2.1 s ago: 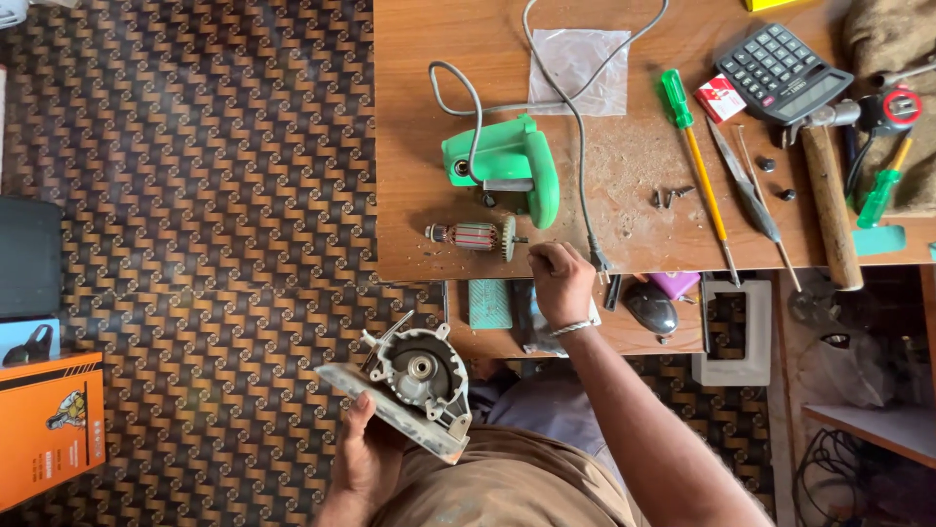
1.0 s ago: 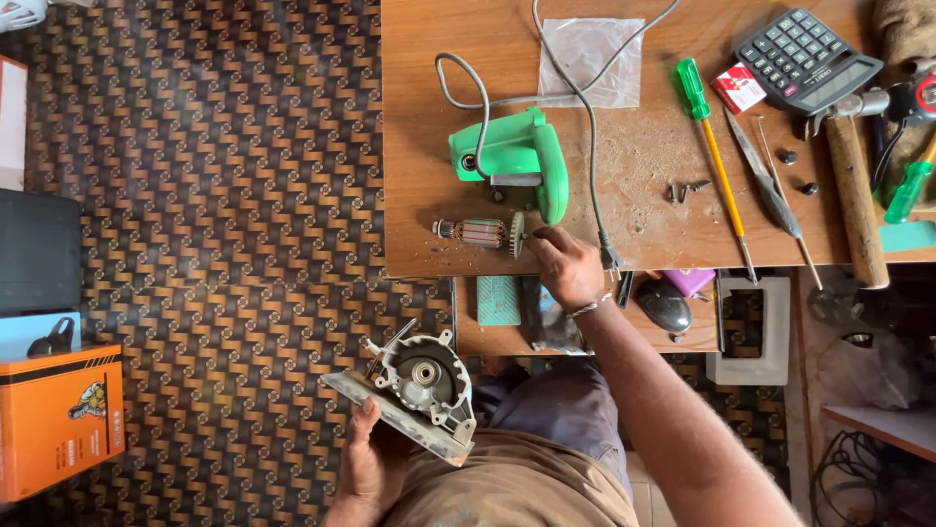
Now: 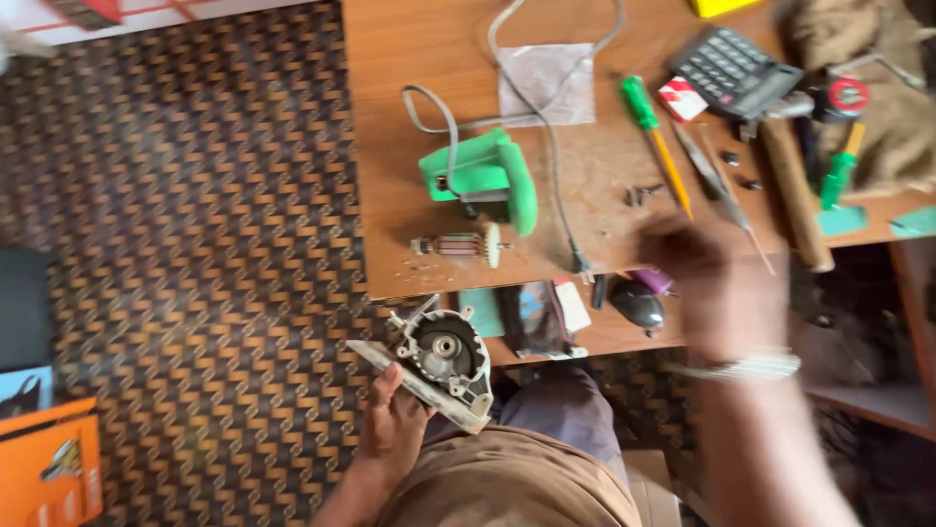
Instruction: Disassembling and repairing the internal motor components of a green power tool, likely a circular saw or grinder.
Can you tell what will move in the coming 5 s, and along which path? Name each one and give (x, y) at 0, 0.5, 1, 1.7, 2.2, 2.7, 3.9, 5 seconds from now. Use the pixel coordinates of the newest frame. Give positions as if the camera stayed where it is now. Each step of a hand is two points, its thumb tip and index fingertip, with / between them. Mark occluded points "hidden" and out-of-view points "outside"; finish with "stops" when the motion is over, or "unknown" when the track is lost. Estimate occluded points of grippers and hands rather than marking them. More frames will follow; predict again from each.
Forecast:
metal saw gear housing with base plate: (433, 363) (417, 382) (393, 390) (511, 397) (625, 399) (661, 286) (685, 198) (685, 198)
motor armature with white fan: (459, 244) (459, 244) (459, 244) (459, 244) (452, 251) (407, 322) (614, 221) (614, 201)
left hand: (387, 369)/(420, 351) (376, 390)/(403, 375) (358, 402)/(388, 381) (456, 397)/(484, 357) (448, 284)/(440, 240) (437, 333)/(426, 312) (772, 241)/(707, 191) (771, 198)/(733, 163)
right hand: (666, 265)/(655, 254) (519, 285)/(518, 281) (537, 336)/(537, 331) (552, 410)/(529, 353) (663, 423)/(632, 363) (680, 313)/(704, 268) (775, 268)/(725, 266) (891, 358)/(914, 334)

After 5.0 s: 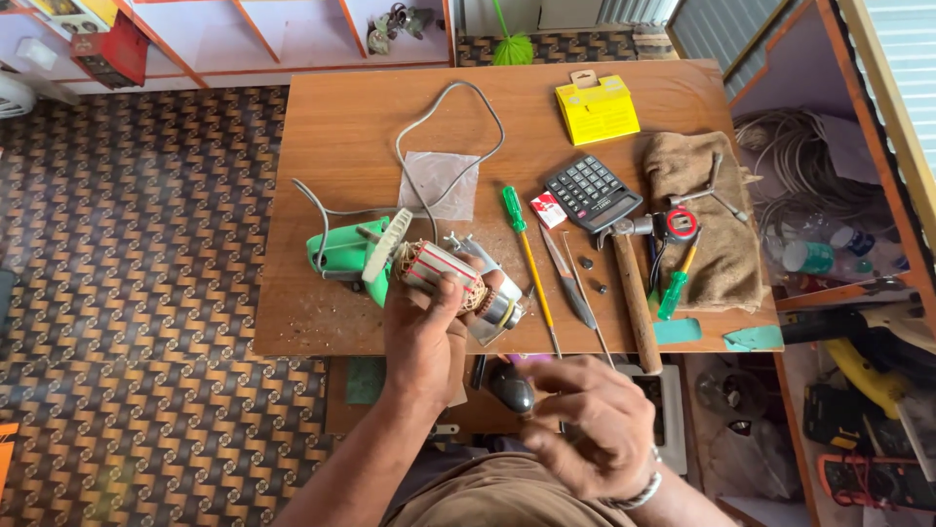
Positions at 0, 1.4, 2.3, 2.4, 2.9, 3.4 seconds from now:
motor armature with white fan: (440, 274) (472, 308) (468, 316) (468, 318) (477, 333) (454, 330)
left hand: (446, 275)/(445, 247) (482, 331)/(471, 276) (477, 334)/(470, 294) (477, 335)/(469, 294) (505, 368)/(491, 318) (488, 351)/(448, 294)
right hand: (528, 422)/(544, 402) (538, 414)/(555, 365) (520, 399)/(537, 365) (518, 399)/(537, 370) (520, 398)/(534, 373) (485, 406)/(497, 384)

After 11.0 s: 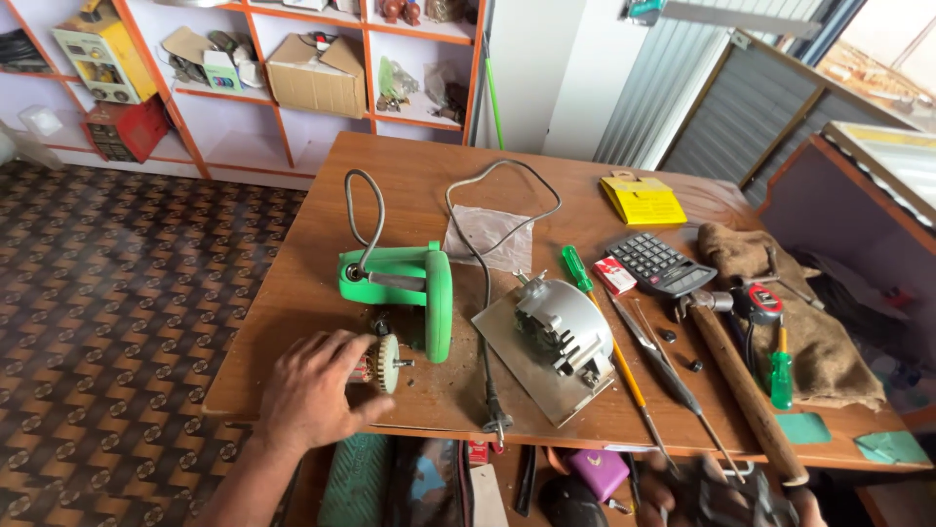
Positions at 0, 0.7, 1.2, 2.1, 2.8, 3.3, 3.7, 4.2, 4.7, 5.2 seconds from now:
motor armature with white fan: (358, 365) (485, 334) (501, 344) (481, 363) (440, 387) (448, 392) (436, 400) (411, 409) (436, 419) (451, 418)
black metal bearing puller: hidden (617, 402) (614, 429) (571, 458) (546, 475) (544, 488) (537, 495) (530, 482) (547, 499) (553, 507)
left hand: (394, 398)/(363, 336) (453, 323)/(480, 298) (501, 369)/(509, 326) (485, 392)/(504, 355) (456, 386)/(476, 381) (447, 438)/(482, 388) (418, 447)/(467, 386) (403, 447)/(446, 396) (438, 464)/(469, 405) (460, 461)/(481, 411)

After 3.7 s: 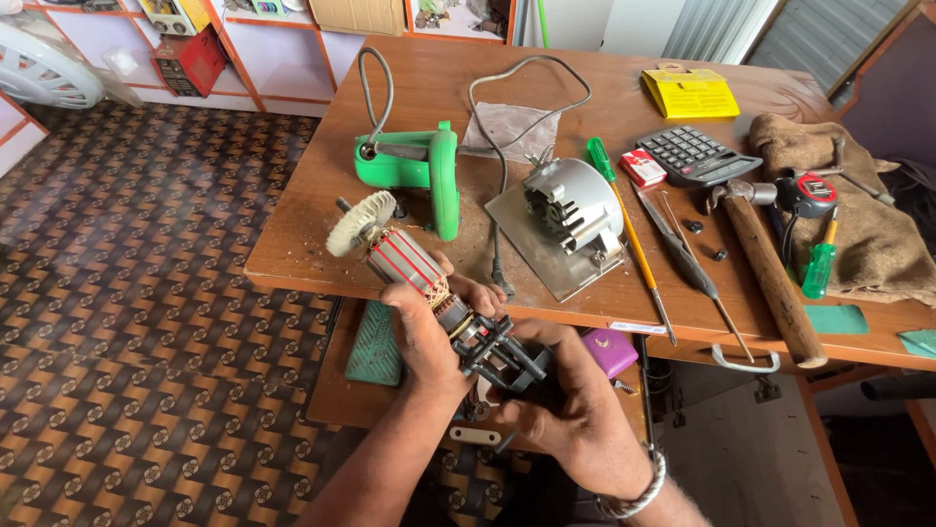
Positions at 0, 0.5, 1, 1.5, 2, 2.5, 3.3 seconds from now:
motor armature with white fan: (405, 265) (382, 272) (401, 279) (414, 278) (422, 288) (421, 296) (412, 291)
black metal bearing puller: (499, 354) (496, 345) (506, 356) (510, 363) (518, 362) (533, 364) (520, 364)
left hand: (378, 298)/(444, 259) (366, 298)/(423, 268) (392, 311)/(442, 275) (411, 308)/(453, 280) (414, 324)/(464, 285) (428, 318)/(461, 288) (484, 310)/(491, 320)
right hand: (505, 410)/(511, 343) (511, 388)/(539, 343) (506, 389)/(523, 347) (497, 379)/(528, 339) (509, 377)/(540, 337) (522, 378)/(546, 339) (504, 384)/(536, 337)

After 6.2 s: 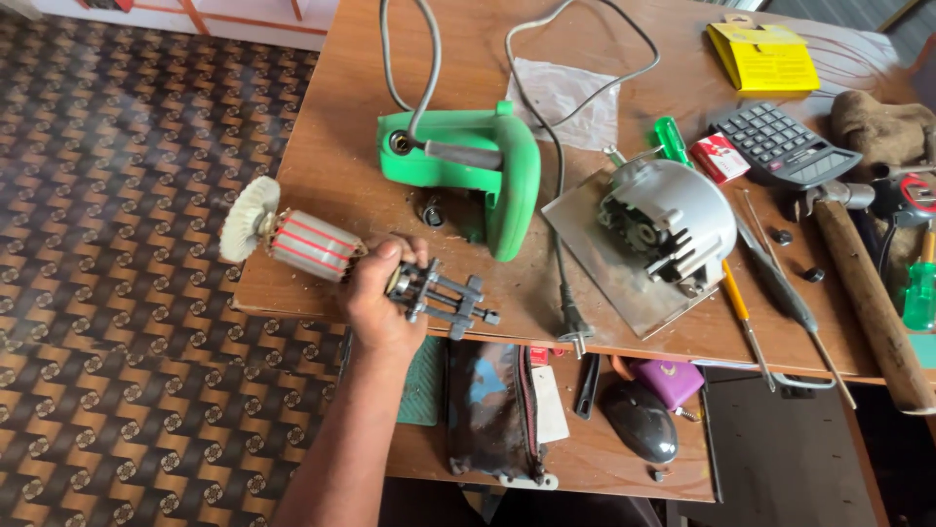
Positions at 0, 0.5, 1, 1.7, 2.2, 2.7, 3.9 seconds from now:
motor armature with white fan: (314, 244) (320, 249) (307, 251) (317, 262) (319, 246) (299, 242) (285, 257)
black metal bearing puller: (445, 299) (444, 301) (436, 303) (444, 320) (447, 306) (431, 298) (421, 310)
smartphone: hidden hidden outside (812, 458) hidden hidden hidden
left hand: (387, 252)/(395, 260) (382, 251)/(394, 260) (379, 254)/(387, 265) (389, 264)/(395, 273) (395, 248)/(396, 255) (385, 237)/(390, 246) (361, 253)/(363, 261)

